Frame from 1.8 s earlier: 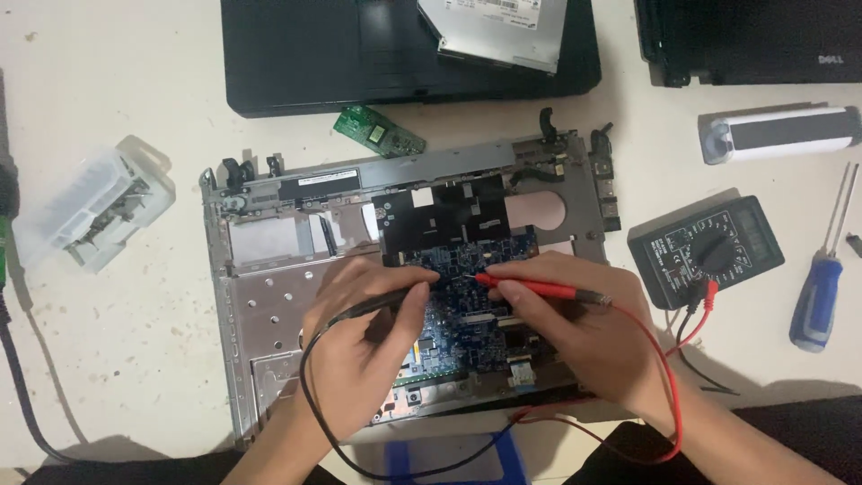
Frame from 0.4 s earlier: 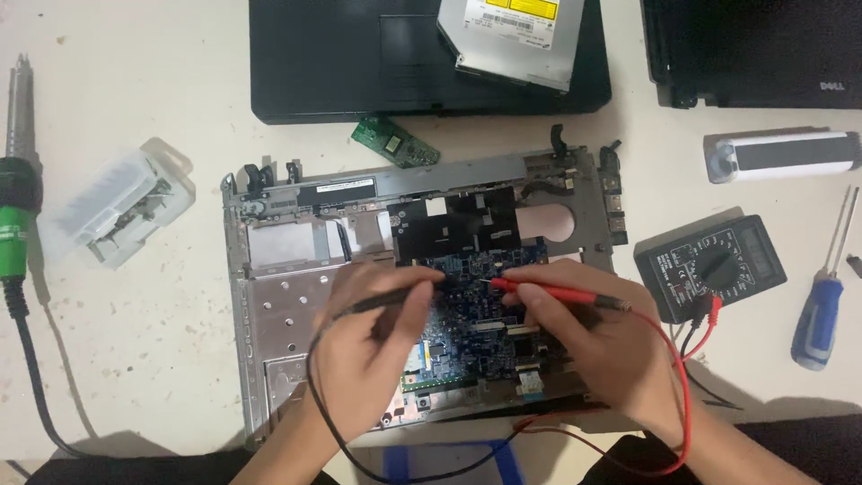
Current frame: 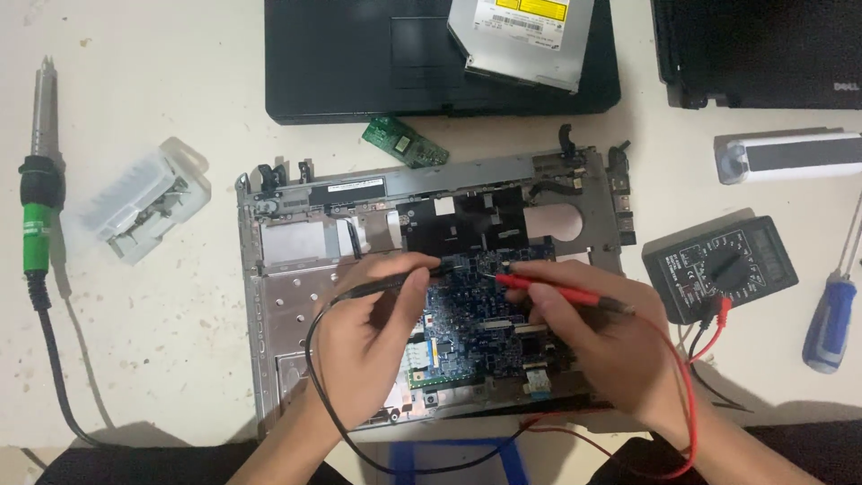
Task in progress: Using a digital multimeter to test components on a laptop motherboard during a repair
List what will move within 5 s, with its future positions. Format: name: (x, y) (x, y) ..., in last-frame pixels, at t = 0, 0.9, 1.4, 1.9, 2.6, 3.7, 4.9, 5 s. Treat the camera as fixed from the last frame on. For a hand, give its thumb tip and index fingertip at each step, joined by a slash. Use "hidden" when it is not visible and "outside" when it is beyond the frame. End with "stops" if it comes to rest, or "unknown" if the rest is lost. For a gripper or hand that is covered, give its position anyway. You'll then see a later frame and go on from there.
red multimeter probe: (562, 292) (554, 294) (548, 304) (517, 287) (516, 286) (631, 258) (573, 286) (572, 287)
black multimeter probe: (392, 282) (398, 283) (359, 283) (373, 283) (371, 279) (382, 290) (431, 305) (432, 307)
left hand: (418, 276)/(433, 281) (427, 279)/(445, 272) (383, 278)/(404, 282) (398, 280)/(415, 277) (395, 275)/(411, 295) (415, 290)/(425, 300) (454, 297)/(465, 274) (457, 298)/(467, 276)
right hand: (538, 288)/(512, 269) (533, 287)/(505, 277) (525, 295)/(495, 283) (497, 281)/(477, 277) (496, 280)/(471, 276) (609, 247)/(585, 249) (557, 279)/(531, 274) (557, 279)/(530, 275)

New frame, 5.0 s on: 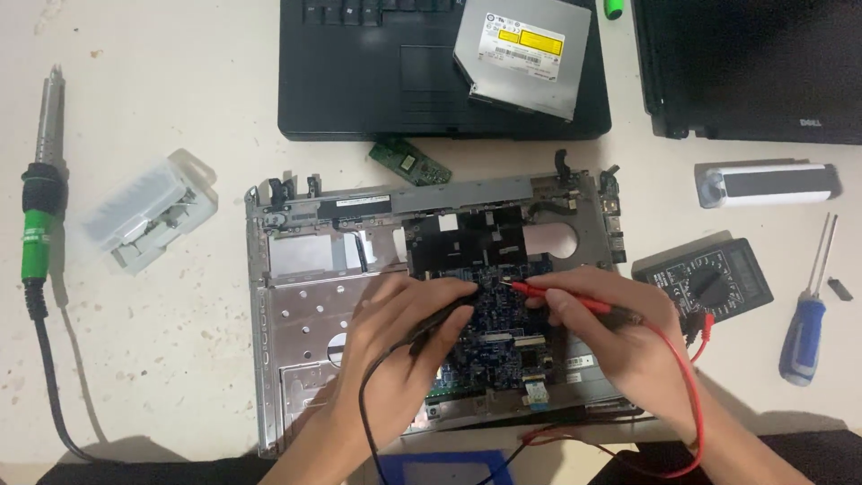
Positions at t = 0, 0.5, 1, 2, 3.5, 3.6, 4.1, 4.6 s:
red multimeter probe: (570, 300) (571, 300) (562, 294) (610, 288) (581, 301) (576, 300) (584, 298) (573, 305)
right hand: (556, 293)/(529, 289) (556, 293)/(528, 290) (546, 288)/(519, 282) (584, 274)/(559, 281) (560, 291)/(534, 282) (557, 292)/(533, 281) (563, 288)/(538, 280) (555, 296)/(530, 283)

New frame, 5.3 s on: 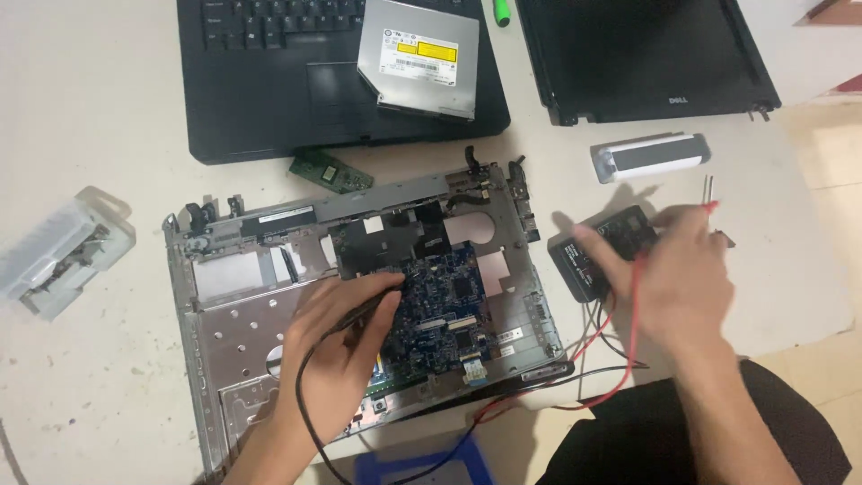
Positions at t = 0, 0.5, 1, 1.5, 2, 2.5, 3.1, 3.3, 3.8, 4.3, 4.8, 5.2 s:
red multimeter probe: (698, 216) (631, 210) (497, 271) (492, 281) (492, 280) (488, 281) stops
black digital multimeter: (607, 253) (574, 248) stops
right hand: (571, 226)/(662, 229) (570, 253)/(599, 216) (477, 273)/(457, 265) (458, 280)/(448, 273) (460, 278)/(448, 271) (455, 279)/(441, 266) stops

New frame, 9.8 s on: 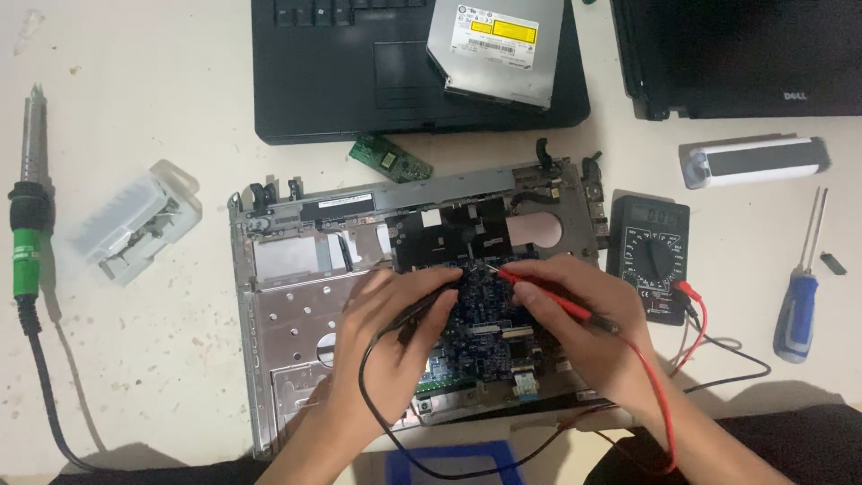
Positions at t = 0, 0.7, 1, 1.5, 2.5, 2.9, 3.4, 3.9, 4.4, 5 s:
red multimeter probe: (555, 299) (554, 297) (552, 299) (556, 302) (565, 312) (560, 310) (563, 312) (564, 311) (569, 319) (568, 328)
black multimeter probe: (419, 306) (421, 305) (422, 306) (419, 306) (408, 322) (413, 318) (414, 318) (412, 318) (410, 319) (418, 320)
left hand: (448, 293)/(460, 278) (449, 292)/(461, 277) (450, 293)/(463, 277) (449, 294)/(457, 276) (442, 306)/(458, 301) (446, 305)/(460, 299) (445, 305)/(459, 297) (446, 307)/(459, 298) (443, 308)/(459, 297) (451, 312)/(463, 313)
right hand: (525, 290)/(505, 272) (521, 290)/(504, 270) (521, 293)/(501, 272) (523, 295)/(507, 280) (529, 300)/(519, 291) (528, 301)/(516, 295) (530, 301)/(517, 296) (529, 301)/(515, 296) (532, 303)/(519, 301) (528, 315)/(512, 317)

